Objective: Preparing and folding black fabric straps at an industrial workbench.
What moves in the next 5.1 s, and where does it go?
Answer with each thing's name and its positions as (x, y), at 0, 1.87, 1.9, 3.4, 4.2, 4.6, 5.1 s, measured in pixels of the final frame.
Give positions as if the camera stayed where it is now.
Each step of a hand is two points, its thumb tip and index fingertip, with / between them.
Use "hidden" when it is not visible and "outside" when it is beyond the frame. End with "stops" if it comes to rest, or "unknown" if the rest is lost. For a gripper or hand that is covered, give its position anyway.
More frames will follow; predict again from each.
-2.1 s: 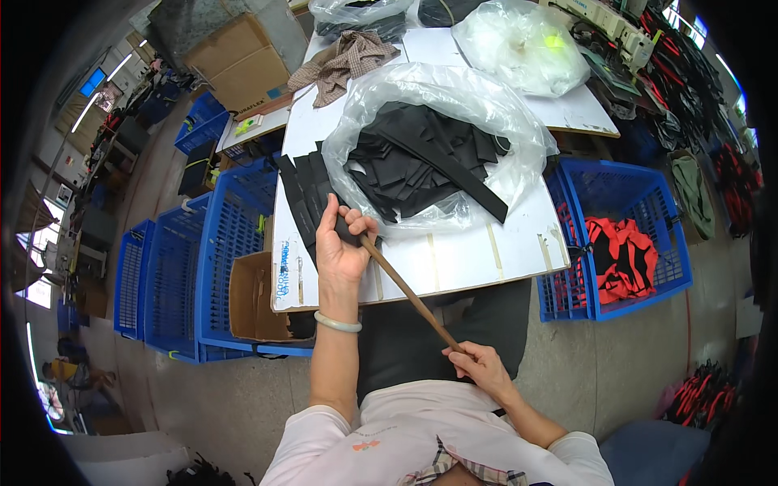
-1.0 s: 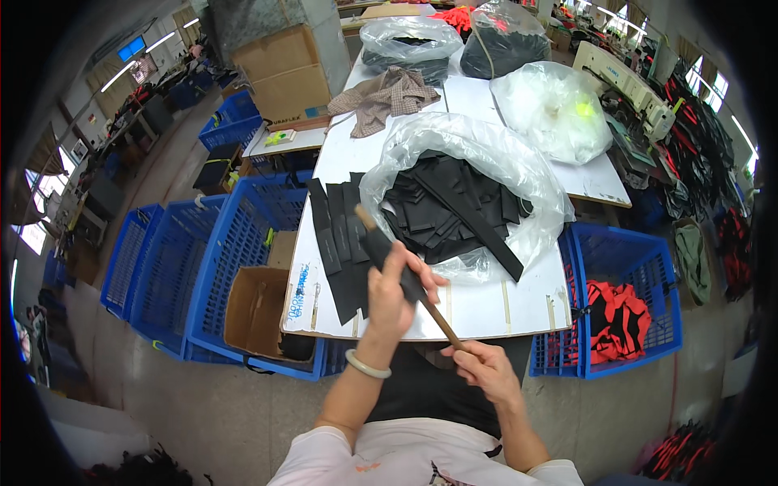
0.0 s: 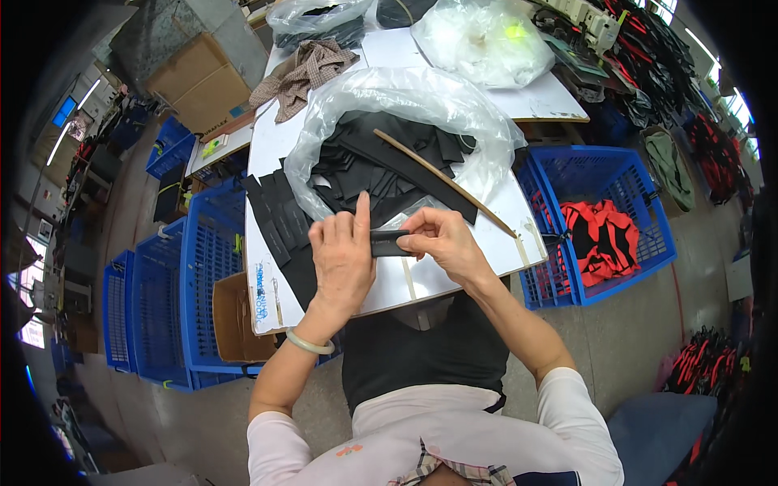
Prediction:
short black fabric sleeve: (379, 243) (397, 237) (406, 237) (393, 254) (382, 266) (376, 269) (372, 279)
long black fabric strap: (411, 168) (471, 253) (471, 254) (453, 284) (439, 285) (439, 293) (436, 297)
left hand: (359, 243)/(361, 200) (403, 232)/(415, 230) (410, 229)/(424, 229) (422, 252)/(416, 242) (403, 266)/(403, 259) (398, 266)/(398, 261) (373, 253)/(383, 268)
right hand: (402, 242)/(403, 233) (477, 264)/(476, 265) (476, 260)/(474, 260) (468, 294)/(466, 295) (444, 288)/(453, 281) (430, 296)/(441, 286) (429, 292)/(434, 288)

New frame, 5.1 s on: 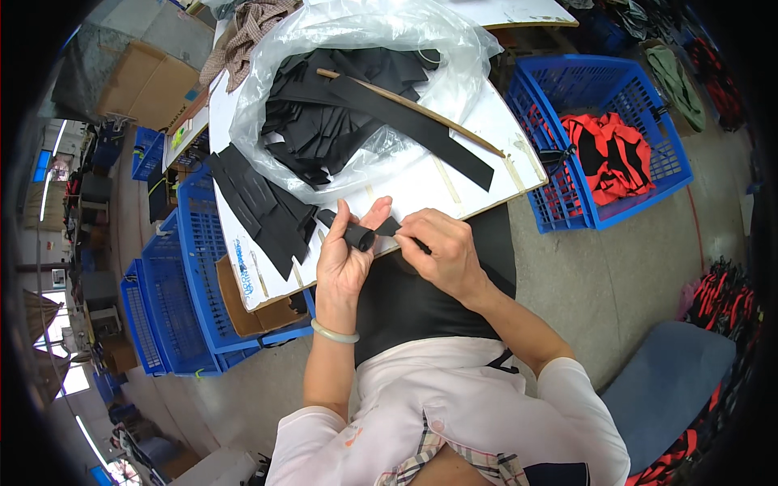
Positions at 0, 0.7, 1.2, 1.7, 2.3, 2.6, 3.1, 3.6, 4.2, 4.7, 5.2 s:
short black fabric sleeve: (345, 230) (346, 224) (348, 220) (335, 220) (383, 233) (412, 242) (400, 244) (256, 204) (244, 216) stops
long black fabric strap: (413, 242) (402, 254) (380, 245) (358, 240) (376, 192) (408, 174) (371, 172) (272, 217) (249, 216) stops
short black fabric sleeve: hidden hidden hidden hidden hidden hidden hidden hidden hidden (351, 177) (321, 137)
left hand: (341, 200)/(354, 214) (359, 206)/(361, 209) (363, 199)/(362, 194) (337, 197)/(348, 192) (408, 220)/(422, 211) (438, 242)/(449, 238) (396, 218)/(425, 226) (268, 208)/(262, 210) (278, 207)/(274, 203) (334, 173)/(312, 153) (297, 144)/(296, 151)
right hand: (407, 235)/(411, 231) (388, 252)/(395, 245) (387, 261)/(376, 244) (382, 274)/(377, 253) (436, 253)/(437, 210) (399, 175)/(424, 194) (379, 196)/(404, 201) (378, 159)/(374, 156) (367, 144)/(368, 133) (342, 154)/(349, 142) (359, 136)/(355, 128)

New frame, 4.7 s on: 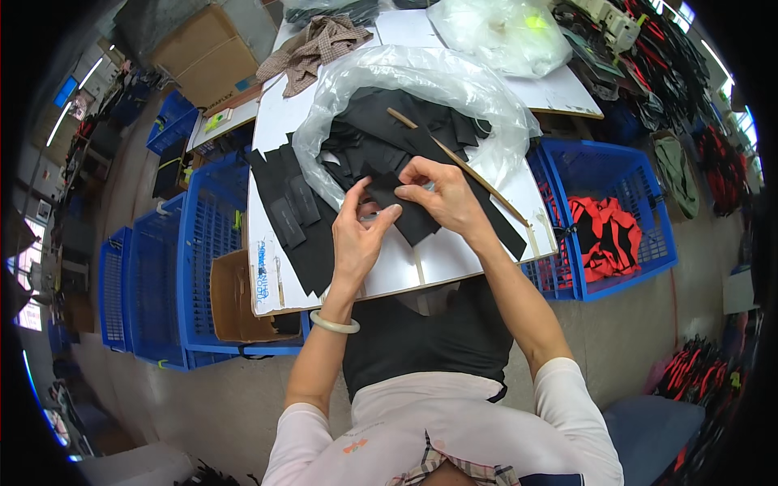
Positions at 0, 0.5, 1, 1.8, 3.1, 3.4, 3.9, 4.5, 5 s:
short black fabric sleeve: (407, 214) (388, 170) (407, 198) (424, 217) (448, 232) (445, 226) (436, 261) (426, 215) (402, 235)
left hand: (394, 205)/(374, 182) (362, 169)/(359, 175) (397, 202)/(396, 200) (402, 220)/(403, 214) (450, 258)/(447, 228) (438, 250)/(441, 237) (431, 266)/(434, 260) (434, 241)/(435, 236) (396, 247)/(402, 243)
right hand: (405, 191)/(414, 183) (424, 180)/(420, 171) (449, 202)/(443, 195) (457, 226)/(445, 203) (465, 244)/(464, 234) (457, 248)/(458, 239) (439, 258)/(447, 270) (451, 235)/(452, 211) (421, 244)/(427, 228)

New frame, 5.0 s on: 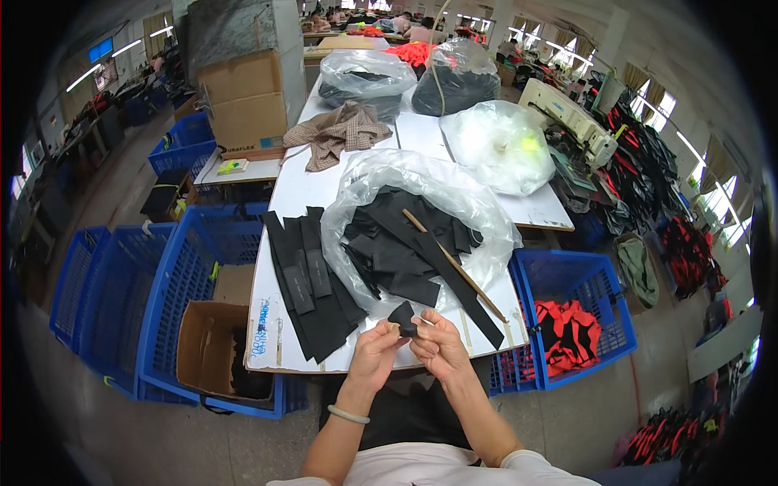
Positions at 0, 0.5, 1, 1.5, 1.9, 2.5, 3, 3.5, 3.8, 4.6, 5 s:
short black fabric sleeve: (404, 320) (422, 315) (420, 315) (434, 317) (430, 324) (427, 317) (419, 316) (422, 326) (428, 332) stops
left hand: (395, 330)/(400, 327) (420, 337)/(424, 336) (409, 328)/(411, 322) (424, 333)/(427, 329) (419, 330)/(427, 319) (415, 333)/(421, 332) (413, 330)/(416, 330) (416, 336)/(420, 337) (419, 349)/(425, 347) (420, 343)/(420, 350) (411, 337)/(413, 331)
right hand: (421, 329)/(426, 316) (421, 331)/(425, 314) (430, 336)/(427, 319) (442, 334)/(442, 316) (440, 337)/(437, 324) (427, 343)/(425, 337) (425, 337)/(423, 329) (433, 341)/(426, 331) (439, 342)/(434, 339) (432, 347)/(431, 353) (432, 342)/(422, 342)

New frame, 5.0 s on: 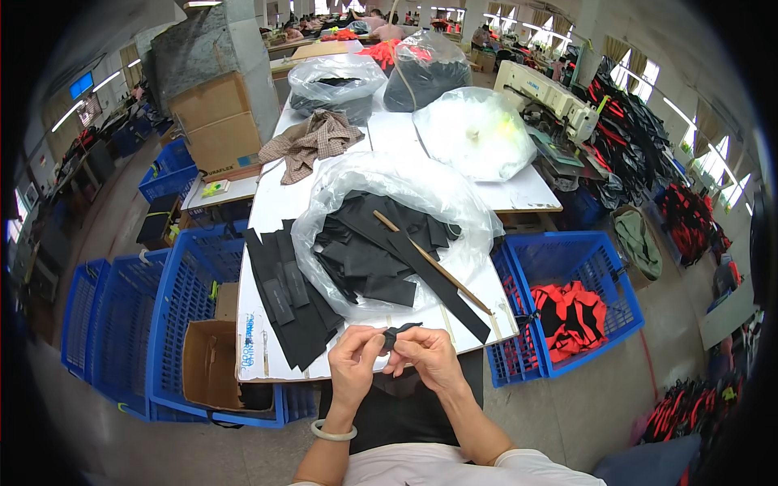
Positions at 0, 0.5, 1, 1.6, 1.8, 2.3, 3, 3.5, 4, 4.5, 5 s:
short black fabric sleeve: (396, 334) (399, 335) (393, 333) (395, 333) (394, 330) (400, 328) (403, 327) (397, 337) (388, 339) (387, 348) (379, 360)
left hand: (381, 341)/(384, 334) (386, 342)/(390, 346) (385, 345)/(393, 340) (375, 351)/(386, 328) (381, 352)/(388, 328) (388, 351)/(392, 326) (394, 353)/(394, 328) (384, 353)/(392, 334) (367, 345)/(381, 329) (357, 336)/(373, 326) (386, 355)/(392, 373)
right hand: (403, 343)/(394, 344) (404, 342)/(401, 348) (397, 346)/(406, 349) (407, 334)/(417, 317) (410, 328)/(418, 315) (419, 325)/(427, 325) (421, 323)/(429, 316) (415, 330)/(421, 325) (411, 349)/(406, 345) (397, 358)/(383, 366) (374, 375)/(366, 383)

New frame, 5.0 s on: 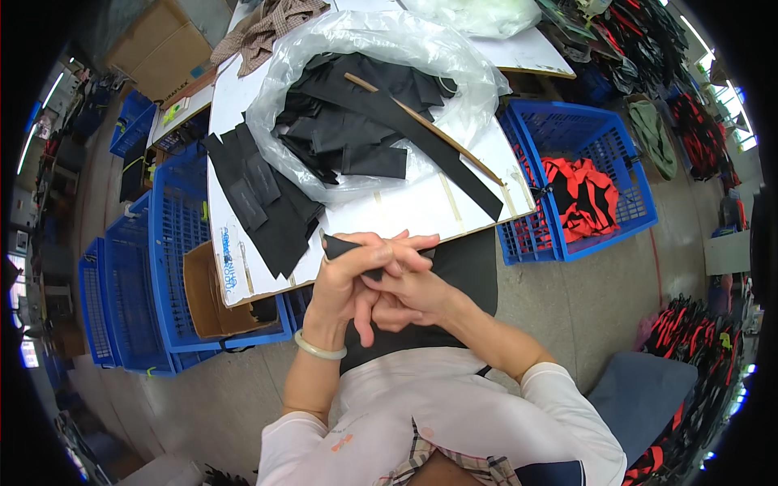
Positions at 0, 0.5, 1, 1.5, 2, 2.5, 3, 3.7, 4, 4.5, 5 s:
wooden stick: (427, 125) (427, 125) (427, 125) (427, 125) (427, 125) (427, 125) (427, 125) (427, 125) (423, 125) (390, 227) (363, 248)
short black fabric sleeve: (365, 254) (358, 237) (373, 241) (336, 257) (338, 264) (329, 260) (327, 245) (316, 222) (334, 201) (277, 197) (282, 202)
left hand: (370, 248)/(380, 271) (361, 204)/(380, 231) (349, 207)/(360, 198) (325, 219)/(324, 205) (327, 223)/(328, 222) (313, 218)/(316, 219) (321, 209)/(333, 223) (300, 189)/(310, 207) (311, 169)/(326, 187) (252, 172)/(270, 189) (257, 170)/(296, 201)
right hand: (362, 274)/(355, 285) (362, 248)/(368, 255) (375, 241)/(381, 285) (370, 277)/(357, 281) (357, 279)/(357, 276) (356, 276)/(344, 264) (334, 278)/(341, 279) (388, 235)/(383, 217) (470, 163)/(480, 157) (483, 269)/(475, 249) (421, 286)/(411, 265)

